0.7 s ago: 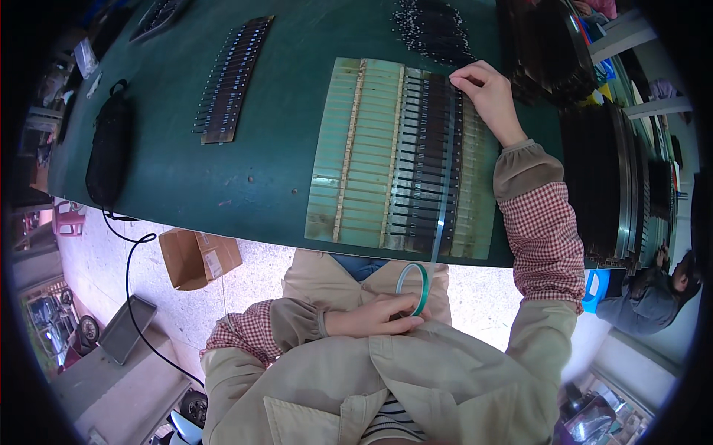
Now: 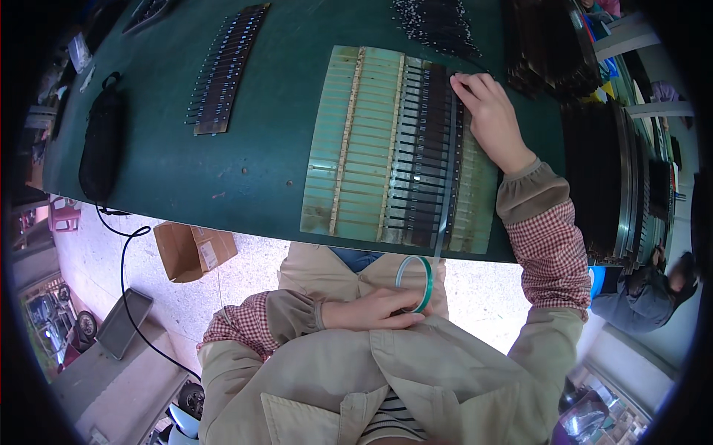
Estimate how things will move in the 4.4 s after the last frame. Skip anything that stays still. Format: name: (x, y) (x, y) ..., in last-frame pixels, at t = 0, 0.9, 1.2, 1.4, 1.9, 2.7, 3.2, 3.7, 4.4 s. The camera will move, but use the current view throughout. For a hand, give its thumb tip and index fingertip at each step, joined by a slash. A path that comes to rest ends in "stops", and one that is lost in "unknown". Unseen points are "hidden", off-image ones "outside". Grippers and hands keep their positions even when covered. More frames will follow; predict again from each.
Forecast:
green tape roll: (416, 285) (423, 290) (443, 290) (438, 296) (428, 298) (421, 297) stops
left hand: (420, 319)/(428, 310) (427, 331)/(437, 319) (438, 338)/(447, 328) (433, 340)/(444, 329) (424, 336)/(434, 330) (419, 333)/(428, 327) stops
right hand: (469, 97)/(455, 85) (453, 75)/(464, 74) (451, 76)/(461, 72) (457, 75)/(464, 74) (486, 99)/(465, 76) (478, 127)/(455, 101) (483, 137)/(455, 108) (478, 150)/(453, 121) (483, 168)/(456, 135)

